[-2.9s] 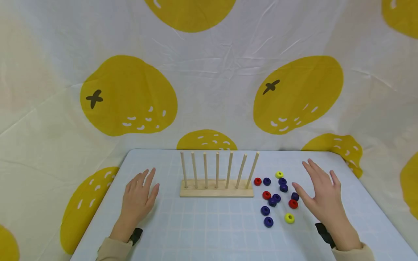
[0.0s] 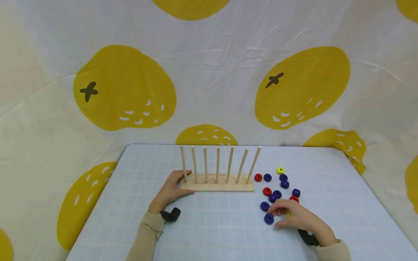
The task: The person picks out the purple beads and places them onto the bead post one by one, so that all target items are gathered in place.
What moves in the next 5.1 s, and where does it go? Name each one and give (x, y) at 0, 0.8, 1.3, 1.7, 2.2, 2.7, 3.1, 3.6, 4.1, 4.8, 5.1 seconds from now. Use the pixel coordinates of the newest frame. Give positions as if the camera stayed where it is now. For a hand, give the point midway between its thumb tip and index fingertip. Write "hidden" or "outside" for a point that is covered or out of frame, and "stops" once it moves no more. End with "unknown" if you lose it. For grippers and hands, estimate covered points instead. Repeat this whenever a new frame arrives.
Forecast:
purple bead: (269, 218) (270, 217) (275, 205) (277, 195) (277, 181) (274, 163) (263, 148) (235, 136) (208, 127) (182, 135) (179, 139)
right hand: (271, 222) (272, 222) (277, 211) (277, 199) (277, 184) (275, 167) (264, 151) (233, 139) (205, 129) (178, 137) (175, 141)

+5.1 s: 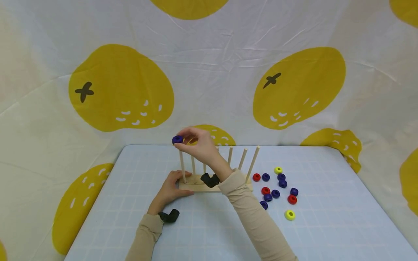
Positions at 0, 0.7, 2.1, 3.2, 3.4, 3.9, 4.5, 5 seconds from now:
purple bead: (178, 140) (180, 143) (184, 181) stops
right hand: (174, 142) (177, 146) (177, 145) (237, 154) (250, 159) (266, 175) (265, 195) (265, 207)

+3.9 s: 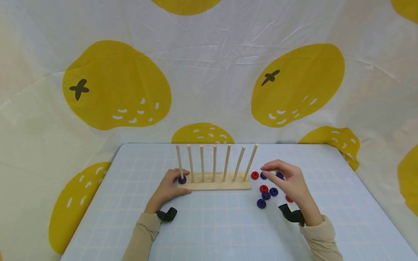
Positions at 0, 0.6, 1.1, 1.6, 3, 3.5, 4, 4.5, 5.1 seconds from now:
purple bead: (261, 204) (261, 204) (261, 204) (262, 204) (262, 199) (263, 197) (263, 194) (266, 187) (266, 172)
right hand: (264, 174) (263, 194) (263, 205) (263, 207) (262, 203) (263, 199) (262, 197) (266, 190) (265, 175)

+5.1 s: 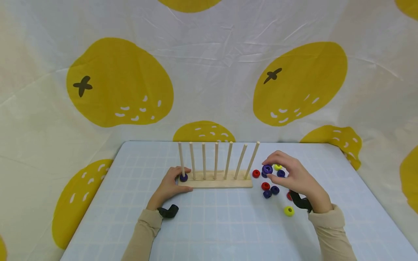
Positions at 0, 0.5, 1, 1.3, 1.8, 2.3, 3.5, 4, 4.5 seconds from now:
purple bead: (267, 170) (262, 155) (251, 140) (243, 132) (226, 121) (207, 114) (179, 135) (179, 140) (179, 143)
right hand: (266, 173) (261, 158) (250, 144) (241, 134) (223, 122) (202, 114) (174, 136) (174, 143) (173, 141)

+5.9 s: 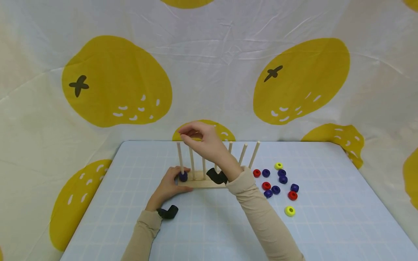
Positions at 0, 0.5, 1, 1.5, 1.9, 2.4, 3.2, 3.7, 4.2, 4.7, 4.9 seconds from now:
purple bead: (295, 188) (295, 188) (295, 188) (295, 188) (295, 188) (295, 188) (294, 187) (295, 187) (295, 185) (298, 180) (299, 177)
right hand: (178, 136) (199, 143) (246, 142) (286, 142) (308, 154) (303, 174) (296, 186) (297, 187) (296, 185) (299, 179) (301, 176)

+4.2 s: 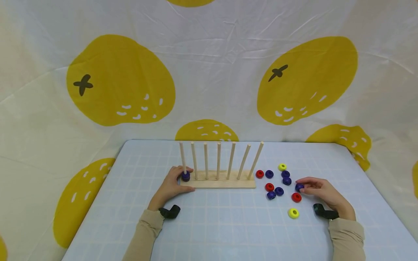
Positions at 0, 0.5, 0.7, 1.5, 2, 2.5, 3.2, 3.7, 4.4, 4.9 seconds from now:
purple bead: (300, 187) (302, 182) (304, 179) (305, 168) (299, 158) (288, 143) (264, 122) (241, 117) (206, 121) (185, 134)
right hand: (300, 186) (303, 181) (305, 177) (305, 167) (301, 157) (292, 143) (267, 123) (244, 118) (207, 123) (184, 136)

